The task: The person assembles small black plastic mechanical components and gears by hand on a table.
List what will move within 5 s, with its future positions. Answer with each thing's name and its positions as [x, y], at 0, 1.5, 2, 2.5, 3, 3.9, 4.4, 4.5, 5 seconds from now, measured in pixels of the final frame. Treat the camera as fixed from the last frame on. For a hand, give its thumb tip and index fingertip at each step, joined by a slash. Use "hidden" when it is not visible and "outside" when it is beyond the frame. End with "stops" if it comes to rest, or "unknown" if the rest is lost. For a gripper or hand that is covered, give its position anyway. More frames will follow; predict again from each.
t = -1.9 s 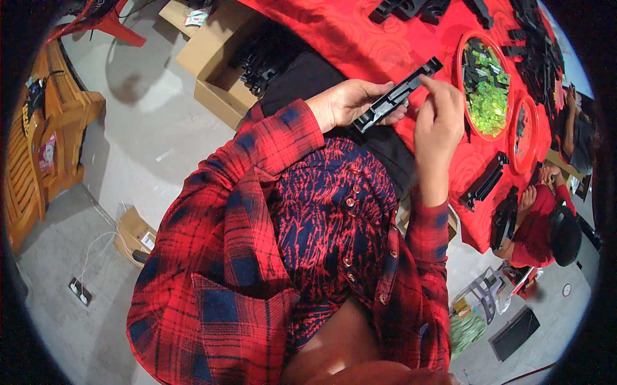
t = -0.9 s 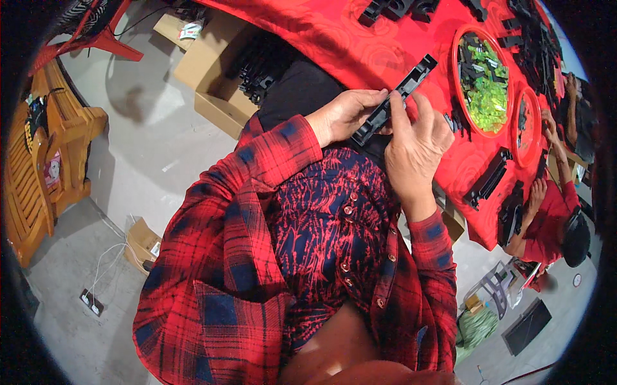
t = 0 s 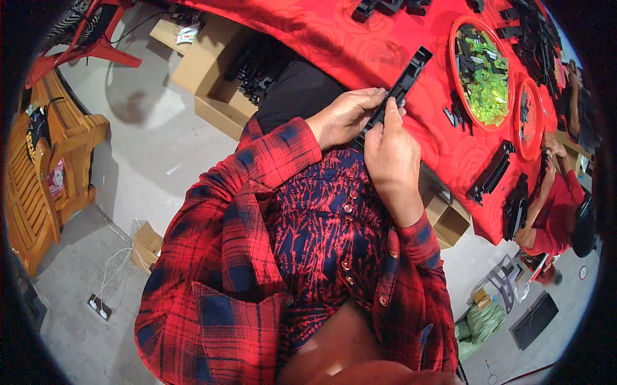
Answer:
left hand: [382, 91]/[397, 99] [391, 97]/[403, 101] [388, 95]/[403, 103] [388, 91]/[403, 103] [389, 90]/[403, 103] [388, 89]/[405, 102] [390, 91]/[406, 102] [398, 94]/[407, 107] [403, 97]/[400, 107]
right hand: [377, 126]/[393, 103] [403, 114]/[413, 92] [408, 111]/[414, 90] [419, 101]/[421, 86] [408, 96]/[413, 91] [415, 91]/[416, 92] [413, 87]/[418, 90] [413, 87]/[418, 91] [420, 88]/[421, 85]

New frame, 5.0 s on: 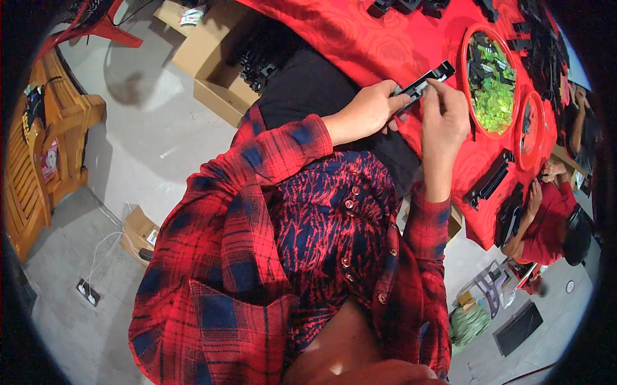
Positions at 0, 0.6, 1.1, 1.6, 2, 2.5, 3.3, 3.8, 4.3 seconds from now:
long black plastic housing: [410, 94] [416, 97] [417, 107] [417, 106] [421, 116] [424, 125] [430, 136] [430, 130] [407, 119]
left hand: [409, 97]/[404, 107] [410, 104]/[404, 109] [411, 111]/[409, 123] [417, 110]/[412, 124] [418, 121]/[411, 130] [425, 126]/[421, 142] [412, 154]/[428, 147] [422, 139]/[420, 144] [399, 124]/[393, 125]
right hand: [427, 90]/[428, 87] [434, 89]/[432, 95] [437, 96]/[434, 101] [432, 101]/[436, 100] [425, 120]/[449, 110] [441, 124]/[440, 114] [467, 119]/[456, 108] [462, 120]/[457, 111] [440, 139]/[458, 136]

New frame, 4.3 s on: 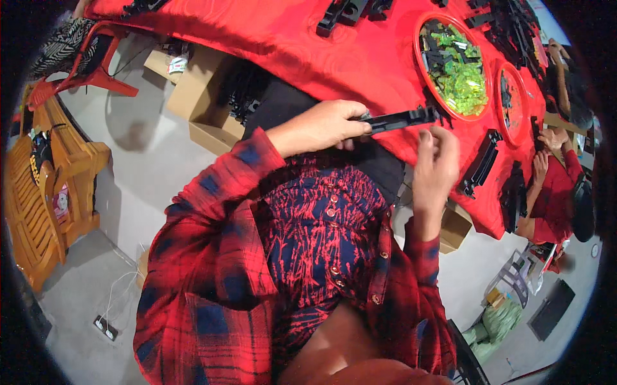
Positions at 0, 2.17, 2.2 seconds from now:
long black plastic housing: [376, 124] [385, 105] [384, 105]
left hand: [369, 130]/[365, 133] [379, 106]/[367, 112] [380, 107]/[368, 112]
right hand: [411, 135]/[429, 127] [440, 87]/[437, 71] [440, 88]/[438, 71]

